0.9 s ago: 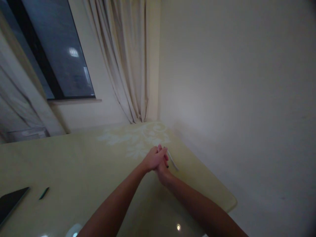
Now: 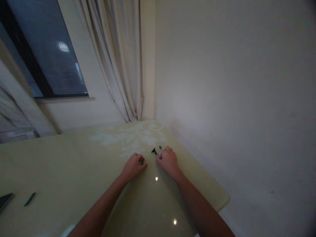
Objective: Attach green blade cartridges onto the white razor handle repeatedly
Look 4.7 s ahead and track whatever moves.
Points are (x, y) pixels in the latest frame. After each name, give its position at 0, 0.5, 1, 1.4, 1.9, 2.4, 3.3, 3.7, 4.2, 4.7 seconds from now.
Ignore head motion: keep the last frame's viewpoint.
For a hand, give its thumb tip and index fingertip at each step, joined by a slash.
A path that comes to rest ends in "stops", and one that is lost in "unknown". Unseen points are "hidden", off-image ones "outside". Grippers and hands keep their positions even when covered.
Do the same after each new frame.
white and black razor handle: (157, 156) (138, 163) (125, 167) (124, 170) (124, 170) (124, 171) (121, 175) (120, 177) (121, 176) (118, 172)
green blade cartridge: (141, 162) (117, 173) (108, 171) (106, 173) stops
green blade cartridge: (154, 150) (133, 156) (122, 159) (121, 159) (121, 159) (121, 160) (118, 163) (119, 163) (119, 163) (116, 158)
white toothbrush with dark bristles: (161, 149) (161, 149) (161, 149) (161, 149) (161, 156) (129, 166) (129, 169) stops
left hand: (145, 163)/(144, 160) (120, 175)/(120, 168) (110, 174)/(112, 169) (108, 175)/(110, 169) (112, 172)/(113, 168) (128, 176)/(122, 183) (124, 182)/(119, 191) (122, 183)/(118, 192) (124, 182)/(119, 191) (119, 179)/(117, 187)
right hand: (158, 157)/(160, 159) (139, 163)/(141, 163) (123, 168)/(128, 166) (135, 160)/(140, 158) (166, 155)/(166, 155) (134, 167)/(134, 163) (130, 171)/(131, 164) (130, 172)/(133, 169) (130, 174)/(135, 175) (128, 168)/(131, 173)

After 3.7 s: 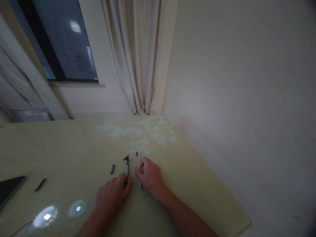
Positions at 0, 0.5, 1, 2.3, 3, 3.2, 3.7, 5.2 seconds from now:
white and black razor handle: (127, 171) (128, 171) (125, 166) (131, 179) (130, 180) (129, 180) (130, 181) (169, 150)
green blade cartridge: (126, 157) (127, 158) (124, 152) (124, 176) (124, 178) (123, 178) (123, 179) (153, 163)
left hand: (128, 178)/(124, 186) (130, 178)/(125, 185) (126, 174)/(123, 181) (127, 185)/(133, 172) (127, 186)/(132, 175) (127, 186)/(132, 174) (126, 188)/(131, 174) (154, 166)/(154, 157)
right hand: (137, 168)/(140, 166) (137, 170)/(142, 172) (135, 165)/(138, 170) (133, 177)/(133, 196) (131, 178)/(136, 195) (132, 178)/(136, 195) (132, 179)/(138, 195) (164, 147)/(169, 155)

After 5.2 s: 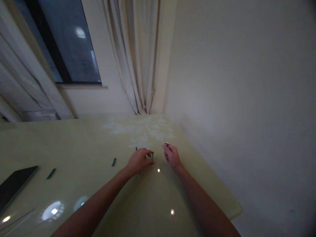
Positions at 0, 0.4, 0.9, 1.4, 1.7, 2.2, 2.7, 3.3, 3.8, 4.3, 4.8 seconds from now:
white and black razor handle: (167, 146) (168, 145) (168, 146) (168, 145) (167, 149) (159, 155) (149, 168) (146, 164) stops
green blade cartridge: (114, 162) (114, 162) (114, 162) (114, 162) (114, 162) (114, 162) (114, 161) (135, 168) (136, 170) stops
left hand: (153, 161)/(153, 153) (155, 155)/(153, 150) (155, 154)/(153, 150) (155, 154)/(154, 149) (156, 153)/(154, 149) (117, 161)/(116, 156) (114, 164)/(115, 160) (137, 177)/(136, 166) (139, 179)/(138, 167) stops
right hand: (162, 143)/(167, 150) (162, 142)/(166, 149) (163, 143)/(167, 149) (165, 144)/(163, 148) (165, 144)/(161, 148) (156, 147)/(152, 156) (146, 158)/(142, 172) (139, 167)/(141, 172) (138, 171)/(137, 175) stops

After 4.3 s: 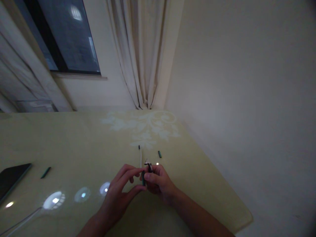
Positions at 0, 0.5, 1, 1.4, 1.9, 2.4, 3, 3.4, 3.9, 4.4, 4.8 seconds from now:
white and black razor handle: (150, 167) (150, 167) (155, 164) (155, 176) (151, 193) (156, 177) (143, 178) (142, 178) stops
green blade cartridge: (143, 178) (144, 177) (148, 171) (146, 175) (143, 182) (137, 174) (134, 177) stops
left hand: (145, 184)/(144, 170) (145, 183)/(145, 169) (144, 181)/(141, 161) (141, 172)/(145, 172) (147, 185)/(151, 183) (140, 184)/(140, 168) (136, 188)/(139, 168) (137, 189)/(138, 169) (137, 188)/(139, 169) stops
right hand: (144, 176)/(141, 177) (144, 175)/(141, 177) (148, 169)/(147, 171) (148, 179)/(147, 175) (145, 188)/(140, 178) (153, 183)/(149, 183) (146, 178)/(150, 194) (147, 176)/(148, 193) (144, 181)/(140, 197) stops

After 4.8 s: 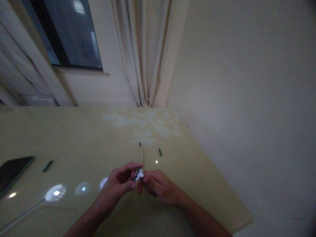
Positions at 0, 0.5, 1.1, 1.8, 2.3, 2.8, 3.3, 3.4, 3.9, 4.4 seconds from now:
white and black razor handle: (141, 175) (141, 175) (142, 176) (142, 173) (144, 171) (144, 171) (144, 172) (144, 172) (143, 173) (147, 167)
green blade cartridge: (137, 174) (137, 175) (138, 176) (138, 171) (141, 167) (140, 168) (140, 171) (140, 171) (140, 171) (143, 164)
left hand: (140, 184)/(140, 167) (141, 186)/(142, 168) (141, 187)/(142, 169) (142, 179)/(143, 166) (142, 175)/(143, 161) (143, 180)/(143, 162) (143, 179)/(144, 165) (142, 179)/(144, 164) (143, 180)/(145, 164) (140, 175)/(141, 159)
right hand: (145, 177)/(141, 194) (145, 177)/(137, 195) (144, 179)/(145, 193) (145, 172)/(140, 188) (147, 171)/(144, 185) (145, 171)/(148, 184) (145, 173)/(149, 184) (145, 173)/(149, 184) (144, 174)/(149, 185) (147, 168)/(150, 176)

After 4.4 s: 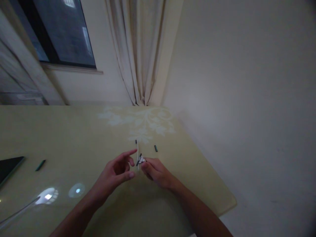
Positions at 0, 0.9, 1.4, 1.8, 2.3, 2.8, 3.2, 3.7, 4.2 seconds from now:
white and black razor handle: (143, 161) (175, 150) (173, 148) (171, 142) (172, 145) (174, 148) stops
green blade cartridge: (139, 160) (169, 137) (167, 138) stops
green blade cartridge: (156, 148) (156, 148) (156, 148) (156, 148) (154, 147) (153, 147) (145, 155) (137, 163) (136, 163)
white toothbrush with dark bristles: (138, 154) (139, 153) (148, 153) (153, 156) (166, 145) (177, 143) (172, 147) (149, 154) (148, 152)
left hand: (136, 170)/(136, 155) (138, 154)/(134, 161) (146, 153)/(144, 157) (153, 153)/(149, 158) (163, 147)/(161, 150) (154, 150)/(153, 145) (147, 159)/(144, 153) (137, 167)/(137, 156) (137, 167)/(136, 156)
right hand: (142, 162)/(146, 171) (170, 140)/(169, 146) (168, 142)/(168, 143) (169, 142)/(169, 144) (162, 137)/(160, 144) (179, 132)/(172, 139) (168, 136)/(165, 147) (137, 159)/(142, 164) (146, 151)/(144, 159)

